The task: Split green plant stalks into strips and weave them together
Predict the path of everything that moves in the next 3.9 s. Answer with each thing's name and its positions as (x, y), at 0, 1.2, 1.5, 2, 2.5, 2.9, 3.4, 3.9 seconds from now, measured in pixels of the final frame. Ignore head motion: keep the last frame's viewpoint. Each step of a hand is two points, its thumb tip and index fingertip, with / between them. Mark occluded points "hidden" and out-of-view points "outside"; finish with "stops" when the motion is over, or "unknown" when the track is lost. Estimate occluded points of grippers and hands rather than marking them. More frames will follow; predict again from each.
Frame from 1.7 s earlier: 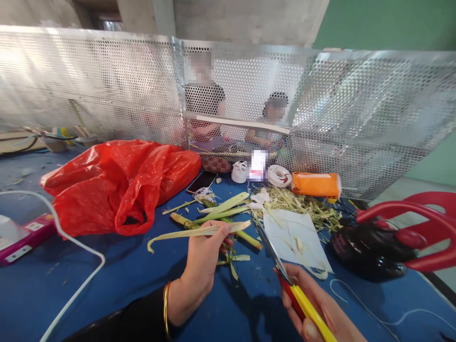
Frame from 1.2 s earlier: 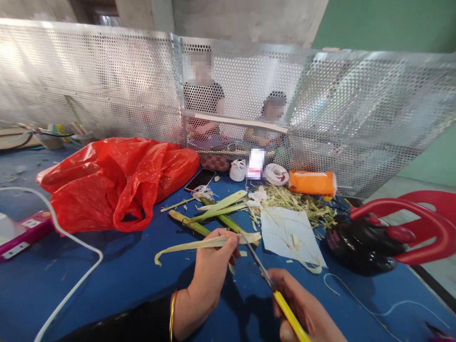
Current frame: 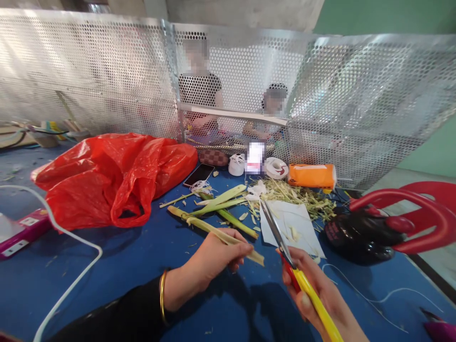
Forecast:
scissors with red and yellow handles: (290, 261) (301, 251) (293, 246) (290, 237) stops
pale green leaf strip: (224, 237) (241, 247) (211, 208) (214, 222) (229, 216) (282, 259) (283, 265) (273, 255)
left hand: (255, 244)/(245, 252) (255, 243)/(236, 267) (220, 206)/(225, 213) (224, 214)/(233, 217) (238, 216)/(246, 218) (289, 276)/(284, 281) (283, 290)/(281, 259) (283, 282)/(283, 273)
right hand: (294, 289)/(281, 251) (290, 262)/(289, 245) (298, 256)/(297, 241) (256, 224)/(250, 221) (269, 206)/(266, 207) (282, 247)/(284, 259) (284, 240)/(283, 245) (296, 239)/(293, 232)

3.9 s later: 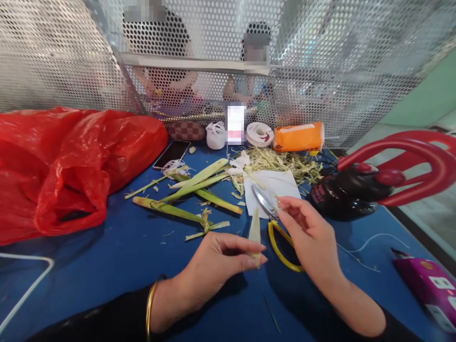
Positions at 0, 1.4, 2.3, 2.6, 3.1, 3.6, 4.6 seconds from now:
pale green leaf strip: (255, 235) (276, 255) (251, 232) (249, 229) (249, 228) (251, 221) (256, 221)
left hand: (265, 263)/(266, 251) (272, 288)/(276, 289) (257, 248)/(259, 231) (255, 248)/(255, 236) (258, 257)/(260, 237) (253, 242)/(243, 216) (251, 246)/(250, 264)
right hand: (280, 213)/(277, 205) (284, 208)/(278, 209) (262, 248)/(253, 257) (260, 249)/(254, 258) (259, 246)/(259, 252) (254, 246)/(257, 251) (253, 247)/(255, 258)

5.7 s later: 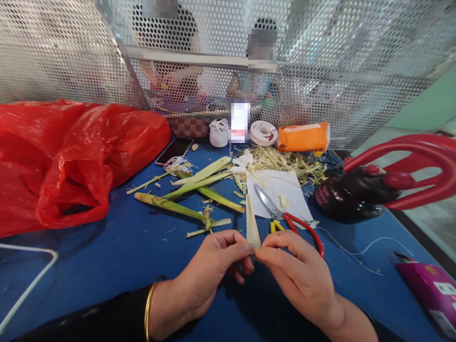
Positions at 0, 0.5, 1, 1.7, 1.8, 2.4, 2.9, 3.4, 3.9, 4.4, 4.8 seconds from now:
left hand: (256, 244)/(249, 258) (257, 248)/(255, 263) (258, 248)/(255, 260) (260, 255)/(263, 260) (260, 253)/(263, 260) (254, 249)/(251, 262) (258, 248)/(252, 264) (260, 248)/(249, 249) (254, 249)/(245, 252) (258, 244)/(251, 253) (257, 245)/(252, 253)
right hand: (270, 250)/(256, 259) (265, 252)/(259, 259) (263, 250)/(260, 259) (263, 245)/(264, 254) (263, 243)/(264, 246) (257, 244)/(264, 259) (258, 245)/(262, 258) (255, 243)/(259, 254) (267, 248)/(256, 254) (259, 244)/(259, 252) (256, 245)/(256, 250)

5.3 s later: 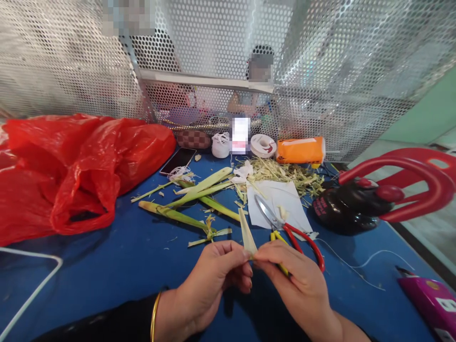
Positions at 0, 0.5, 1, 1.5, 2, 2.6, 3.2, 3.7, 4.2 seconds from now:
right hand: (259, 260)/(252, 261) (261, 257)/(257, 265) (256, 253)/(257, 262) (255, 251)/(259, 261) (253, 256)/(252, 259) (256, 258)/(255, 265) (255, 252)/(259, 260) (256, 255)/(256, 259) (257, 257)/(258, 265)

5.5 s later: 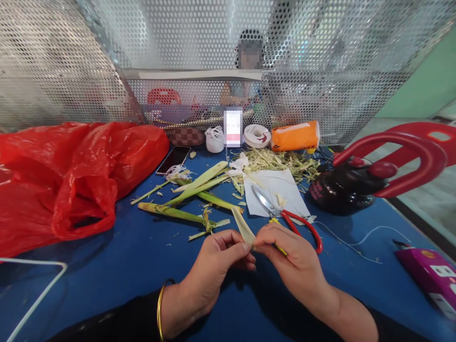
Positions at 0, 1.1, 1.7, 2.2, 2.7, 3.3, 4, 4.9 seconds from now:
pale green leaf strip: (244, 228) (246, 227) (247, 231) (251, 243) (250, 241) (244, 232) (254, 242) (244, 235)
left hand: (255, 243)/(248, 251) (253, 245)/(250, 253) (256, 243)/(249, 248) (249, 243)/(249, 255) (250, 254)/(256, 259) (254, 242)/(253, 251) (251, 249)/(257, 249) (254, 239)/(249, 254)
right hand: (257, 243)/(254, 251) (255, 242)/(255, 245) (256, 242)/(257, 248) (254, 242)/(256, 250) (254, 242)/(258, 239) (258, 242)/(254, 245) (256, 242)/(258, 247) (258, 244)/(255, 253)

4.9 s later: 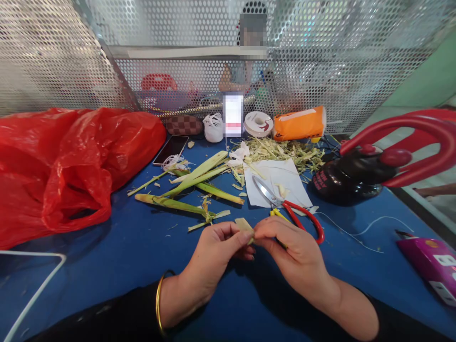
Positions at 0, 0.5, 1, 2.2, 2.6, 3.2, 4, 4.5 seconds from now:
pale green leaf strip: (244, 226) (252, 233) (251, 227) (253, 232) (251, 232) (254, 235) stops
left hand: (255, 231)/(250, 245) (249, 241)/(257, 245) (253, 232)/(255, 244) (252, 236)/(257, 247) (255, 233)/(256, 243) (251, 239)/(259, 239) (252, 239)/(256, 244) (254, 235)/(255, 244)
right hand: (258, 235)/(255, 245) (255, 237)/(257, 243) (256, 232)/(259, 233) (258, 231)/(259, 238) (258, 235)/(257, 241) (255, 233)/(261, 240) (256, 231)/(258, 241) (256, 235)/(256, 244)

